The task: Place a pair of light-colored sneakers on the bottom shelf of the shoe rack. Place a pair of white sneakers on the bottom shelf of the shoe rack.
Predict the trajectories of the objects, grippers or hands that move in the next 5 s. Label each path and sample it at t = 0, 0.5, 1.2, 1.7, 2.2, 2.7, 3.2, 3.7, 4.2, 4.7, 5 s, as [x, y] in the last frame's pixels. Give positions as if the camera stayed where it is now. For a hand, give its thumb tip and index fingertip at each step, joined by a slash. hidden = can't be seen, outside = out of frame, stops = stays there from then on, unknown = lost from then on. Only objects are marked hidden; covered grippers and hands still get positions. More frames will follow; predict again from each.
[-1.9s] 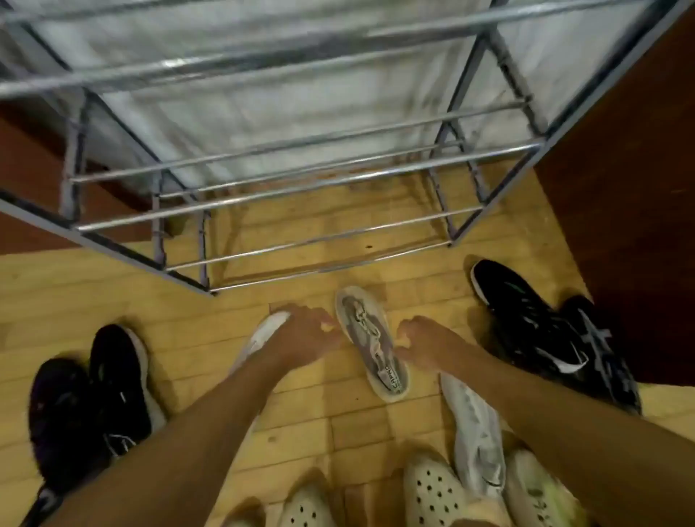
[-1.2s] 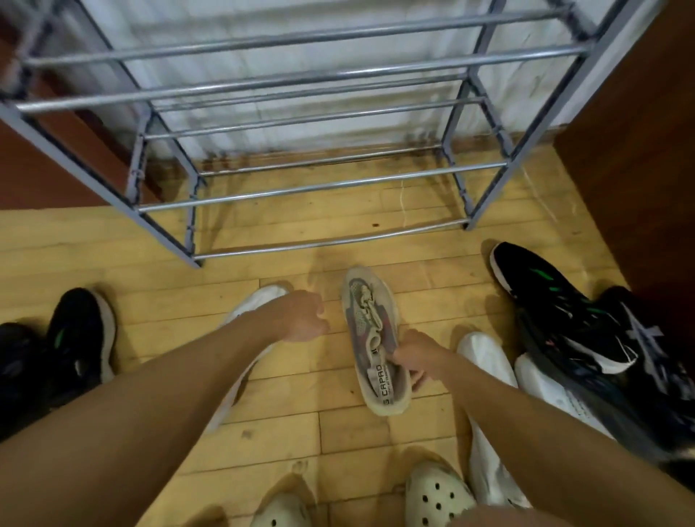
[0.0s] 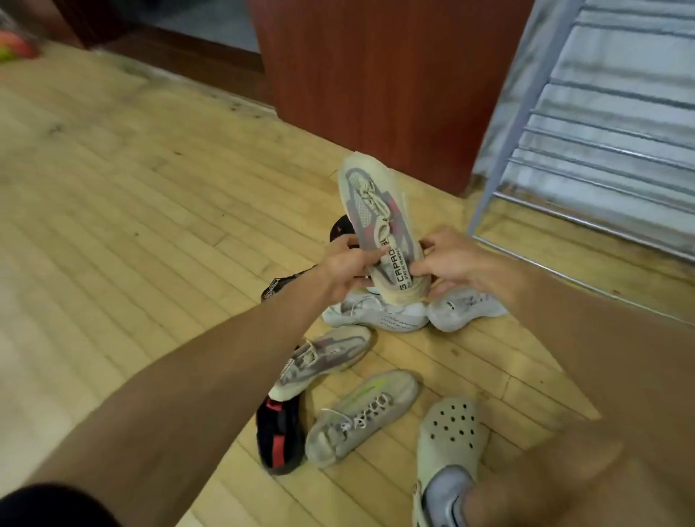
cream and grey sneaker with lettered strap: [381, 228] [377, 315] [410, 304] [561, 253] [624, 284] [577, 254] [555, 237] [545, 235] stops
cream and grey sneaker with lettered strap: [320, 360] [321, 360] [334, 365] [417, 260] [510, 241] [524, 231] [517, 219] stops
left hand: [387, 250]/[373, 245] [295, 372]/[285, 354] [316, 388]/[299, 378] [390, 282]/[388, 286] [502, 244]/[491, 247] [518, 239]/[505, 242] [505, 230]/[500, 229] [502, 230]/[494, 236] [505, 253]/[501, 261] [460, 296]/[455, 303] [458, 307]/[456, 307]
right hand: [405, 274]/[402, 251] [417, 352]/[415, 319] [466, 321]/[466, 309] [670, 264]/[687, 274] [668, 287]/outside [591, 269]/[595, 284] [563, 249]/[558, 258] [554, 247]/[543, 264] [578, 274]/[574, 284] [565, 327]/[560, 333] [551, 337]/[544, 341]

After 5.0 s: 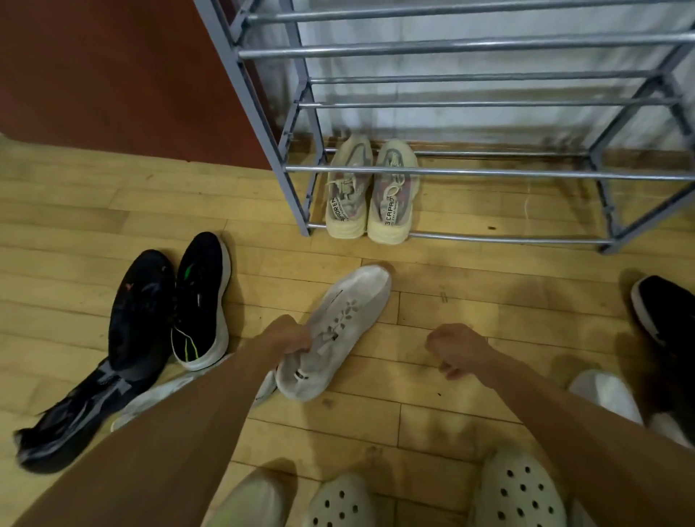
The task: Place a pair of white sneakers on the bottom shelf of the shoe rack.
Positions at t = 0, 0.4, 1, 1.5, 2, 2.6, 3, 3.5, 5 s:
white sneaker with black heel label: [335, 331] [361, 323] [684, 224] outside outside [627, 422] [568, 418] [582, 429] [510, 199]
white sneaker with black heel label: [605, 397] [605, 397] [605, 397] [605, 397] [605, 397] [605, 397] [654, 521] [644, 521] [574, 201]
left hand: [305, 348]/[304, 348] [330, 372]/[332, 360] outside/[661, 332] unknown
right hand: [429, 341]/[426, 343] [454, 335]/[450, 336] unknown

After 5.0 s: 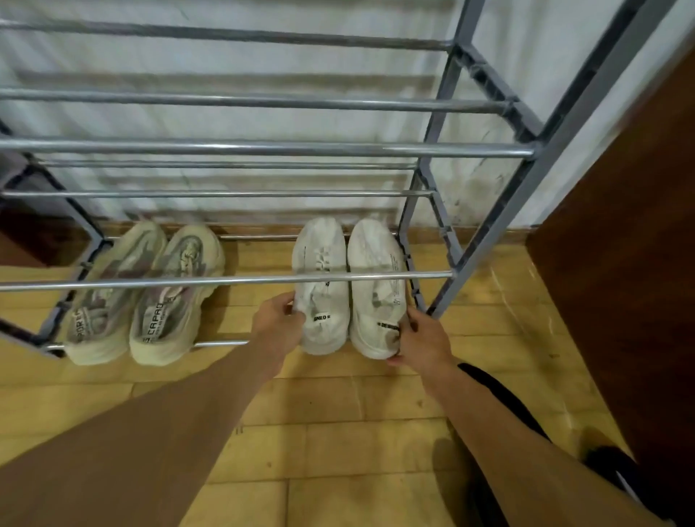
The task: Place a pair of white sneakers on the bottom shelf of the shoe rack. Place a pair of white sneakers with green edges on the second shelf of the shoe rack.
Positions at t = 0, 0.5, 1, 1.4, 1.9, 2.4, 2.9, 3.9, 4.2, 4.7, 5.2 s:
white sneaker with black heel label: [321, 285] [322, 285] [323, 268] stops
left hand: [301, 314]/[310, 294] [308, 319]/[279, 309] outside/[426, 517] outside outside outside unknown
right hand: [402, 315]/[386, 310] [404, 329]/[398, 313] outside/[527, 514] outside outside outside unknown

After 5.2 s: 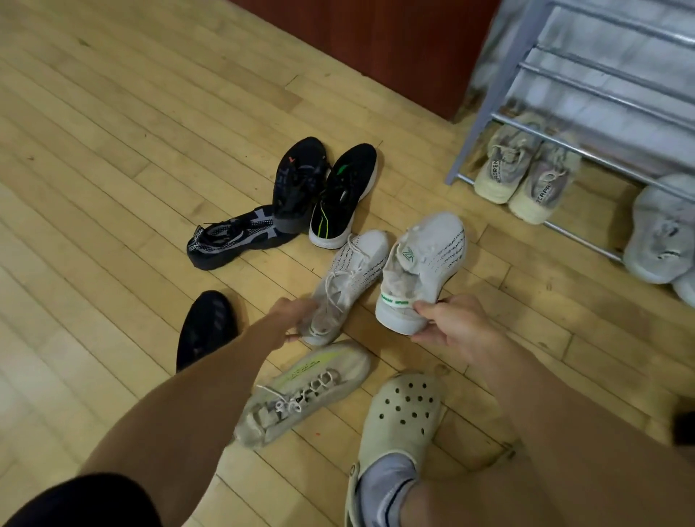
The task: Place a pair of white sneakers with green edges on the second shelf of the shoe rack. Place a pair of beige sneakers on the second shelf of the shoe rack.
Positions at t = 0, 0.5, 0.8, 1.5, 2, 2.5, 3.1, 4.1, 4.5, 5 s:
white sneaker with green trim: [420, 272] [435, 261] [529, 223] [668, 154] [637, 111] [630, 111] stops
white sneaker with green trim: [344, 287] [354, 270] [397, 195] [534, 133] [550, 102] [564, 95] stops
beige sneaker with lime stripe: [304, 392] [304, 392] [304, 392] [304, 392] [304, 392] [304, 392] [304, 392] [312, 399] [325, 399] [457, 130]
left hand: [319, 304]/[309, 312] [338, 313]/[329, 316] [383, 258]/[375, 257] [545, 144]/[534, 151] [553, 96]/[547, 107] [558, 103]/[553, 88] [454, 144]/[456, 133] [290, 417]/[278, 417] [291, 445]/[300, 422] [422, 236]/[432, 217]
right hand: [410, 308]/[418, 309] [451, 304]/[457, 293] [567, 284]/[577, 271] [663, 201]/[694, 193] [628, 145]/[635, 140] [638, 136]/[635, 142] [517, 151]/[508, 162] [375, 346]/[369, 329] [359, 347]/[355, 329] [466, 226]/[473, 198]

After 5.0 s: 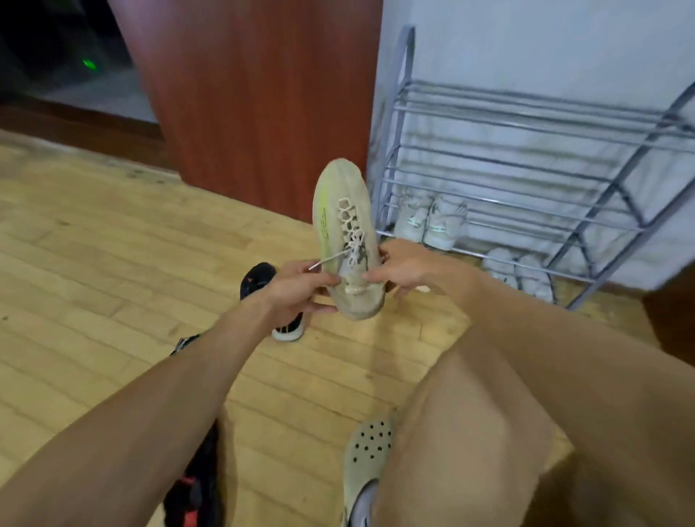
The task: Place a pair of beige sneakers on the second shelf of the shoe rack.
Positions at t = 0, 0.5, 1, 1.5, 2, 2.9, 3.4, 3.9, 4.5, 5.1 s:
beige sneaker with lime stripe: [347, 238] outside outside [684, 454] [692, 443] [611, 263] [557, 261] [558, 261] [551, 234] [553, 245]
beige sneaker with lime stripe: hidden outside outside outside outside [647, 314] [600, 269] [602, 271] [591, 243] [589, 254]
left hand: [341, 282]/[345, 275] [635, 241]/[611, 208] outside [629, 481]/[614, 462] [642, 474]/[627, 457] [571, 300]/[568, 296] [525, 302]/[528, 295] [529, 292]/[527, 288] [538, 253]/[528, 251] [547, 257]/[532, 262]
right hand: [358, 273]/[361, 264] [652, 238]/[650, 223] outside outside outside [657, 362]/[648, 352] [598, 303]/[602, 300] [597, 302]/[598, 304] [590, 271]/[590, 265] [610, 298]/[598, 295]

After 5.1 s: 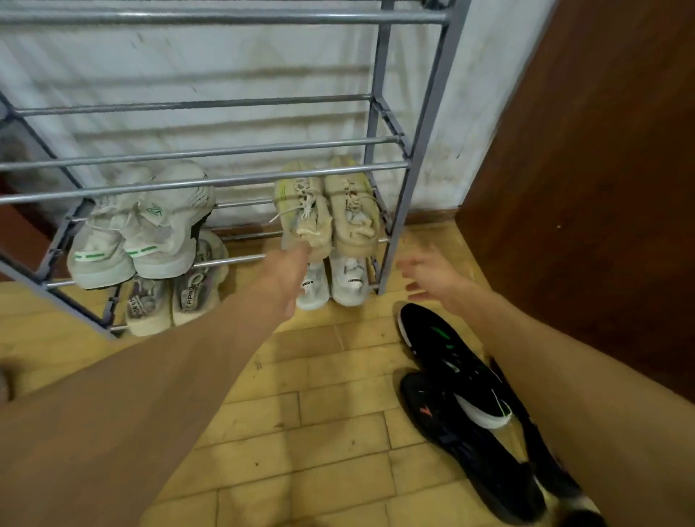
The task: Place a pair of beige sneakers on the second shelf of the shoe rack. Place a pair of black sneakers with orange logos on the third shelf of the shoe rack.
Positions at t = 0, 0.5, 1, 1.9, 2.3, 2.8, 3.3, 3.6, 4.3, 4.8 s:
black sneaker with orange logos: [470, 446] [470, 446] [443, 435] [426, 357] [12, 52] outside outside outside [74, 484] [21, 391]
left hand: [308, 245]/[303, 253] [435, 444]/[431, 446] [402, 481]/[405, 473] [304, 470]/[312, 468] unknown
right hand: [404, 268]/[394, 265] [528, 466]/[526, 469] [477, 512]/[493, 498] [473, 515]/[474, 469] unknown

